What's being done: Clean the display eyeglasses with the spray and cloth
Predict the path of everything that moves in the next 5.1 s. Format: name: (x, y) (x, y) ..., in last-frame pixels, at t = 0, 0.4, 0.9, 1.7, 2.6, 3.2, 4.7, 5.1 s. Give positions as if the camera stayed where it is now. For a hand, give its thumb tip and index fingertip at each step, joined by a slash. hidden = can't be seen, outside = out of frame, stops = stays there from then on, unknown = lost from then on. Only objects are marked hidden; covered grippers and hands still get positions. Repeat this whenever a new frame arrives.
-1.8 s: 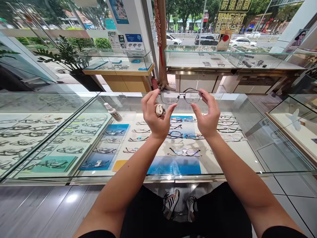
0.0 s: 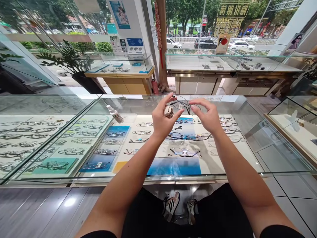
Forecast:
thin metal-framed eyeglasses: (182, 104) (186, 109) (186, 106) (180, 106) (199, 126) (196, 123) (184, 111) (184, 110)
left hand: (186, 111)/(174, 93) (189, 116)/(182, 97) (183, 107)/(180, 110) (181, 109)/(179, 113) (195, 127)/(195, 130) (194, 120)/(194, 123) (186, 112)/(182, 115) (184, 111)/(180, 115)
right hand: (190, 106)/(189, 106) (191, 112)/(192, 113) (188, 108)/(189, 108) (192, 104)/(198, 116) (207, 99)/(214, 98) (202, 101)/(208, 101) (182, 115)/(193, 113) (184, 114)/(195, 112)

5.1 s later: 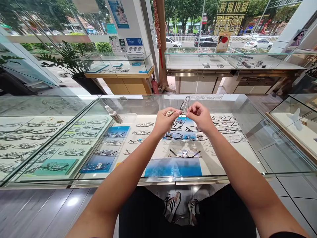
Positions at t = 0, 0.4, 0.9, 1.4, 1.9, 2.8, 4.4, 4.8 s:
thin metal-framed eyeglasses: (183, 110) (179, 108) (180, 109) (179, 108) (181, 110) (171, 103) (188, 105) (188, 106)
beige cleaning cloth: (169, 114) (166, 111) (168, 113) (167, 112) (170, 114) (160, 110) (146, 113) (142, 119)
left hand: (184, 111)/(180, 115) (181, 109)/(176, 113) (184, 112)/(178, 116) (183, 110)/(178, 113) (184, 113)/(180, 115) (175, 103)/(172, 108) (142, 106)/(138, 103) (130, 104)/(111, 95)
right hand: (183, 114)/(195, 112) (190, 109)/(200, 108) (202, 103)/(206, 106) (184, 114)/(185, 109) (184, 113)/(188, 103) (190, 117)/(185, 104) (188, 112)/(184, 115) (188, 111)/(184, 114)

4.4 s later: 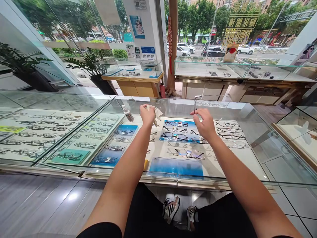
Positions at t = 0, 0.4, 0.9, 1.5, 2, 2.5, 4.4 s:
thin metal-framed eyeglasses: (195, 109) (195, 110) (195, 109) (196, 109) (195, 112) (187, 116) (197, 109)
small white spray bottle: (128, 113) (128, 113) (127, 113) (169, 109) (176, 114) (179, 119) (129, 109)
left hand: (152, 107)/(148, 105) (143, 105)/(128, 96) (134, 116)/(126, 111) (168, 99)/(170, 108) (173, 100)/(176, 119) (182, 110)/(181, 121) (134, 112)/(131, 107)
right hand: (194, 115)/(190, 117) (195, 115)/(191, 117) (195, 115)/(191, 117) (196, 114)/(194, 118) (193, 114)/(192, 120) (189, 119)/(188, 125) (198, 109)/(196, 113)

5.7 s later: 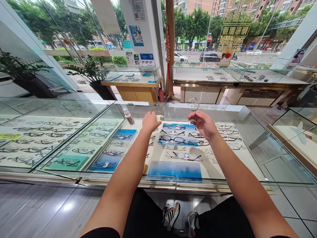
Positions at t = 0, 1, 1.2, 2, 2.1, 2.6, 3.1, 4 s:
thin metal-framed eyeglasses: (194, 112) (193, 112) (193, 112) (189, 115) (189, 114) (186, 116) (186, 116) (183, 116)
beige cleaning cloth: (158, 119) (165, 116) (167, 116) (180, 119) (180, 119) (181, 119) (186, 116) (185, 114)
left hand: (160, 121)/(158, 116) (165, 105)/(164, 107) unknown
right hand: (194, 112)/(192, 116) (194, 112)/(192, 116) (194, 112)/(192, 117) (191, 115)/(188, 120) (190, 116)/(188, 120) (186, 117)/(185, 122) (185, 119)/(183, 124) (185, 121)/(183, 127)

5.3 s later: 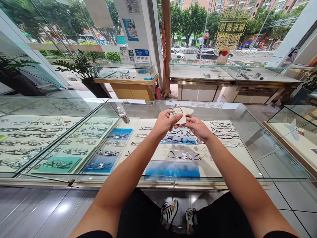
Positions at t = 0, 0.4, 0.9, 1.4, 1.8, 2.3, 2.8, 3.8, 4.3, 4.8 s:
thin metal-framed eyeglasses: (177, 114) (176, 115) (177, 115) (179, 114) (177, 115) (176, 116) (177, 115) (190, 108) (187, 110) (188, 111)
beige cleaning cloth: (182, 115) (181, 115) (181, 113) (182, 113) (183, 114) (182, 114) (182, 114) (183, 122) (185, 125) (186, 123)
left hand: (186, 115)/(181, 116) (183, 112)/(180, 116) (178, 108)/(181, 112) (184, 116)/(181, 109) (183, 111)/(180, 115) (179, 111)/(180, 116) (185, 115)/(180, 114) (181, 111)/(183, 121) (188, 118)/(186, 124) (193, 125)/(189, 119)
right hand: (180, 122)/(180, 127) (181, 124)/(179, 130) (182, 122)/(182, 128) (183, 120)/(181, 124) (181, 124)/(181, 128) (183, 120)/(183, 126) (181, 122)/(180, 126) (191, 110)/(187, 113) (188, 113)/(184, 116) (188, 112)/(185, 115)

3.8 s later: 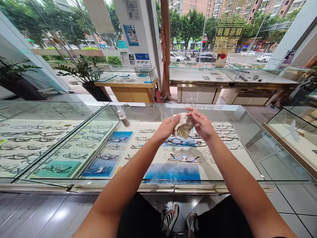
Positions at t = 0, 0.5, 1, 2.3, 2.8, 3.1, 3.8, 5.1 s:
left hand: (181, 114)/(182, 123) (188, 121)/(186, 127) (193, 128)/(189, 121) (185, 117)/(182, 124) (189, 121)/(186, 125) (193, 128)/(189, 124) (187, 118)/(186, 121) (192, 129)/(188, 124)
right hand: (190, 113)/(187, 116) (187, 116)/(184, 119) (188, 115)/(185, 118) (185, 117)/(177, 116) (188, 115)/(183, 116) (188, 114)/(184, 116) (186, 117)/(188, 120) (187, 116)/(188, 119)

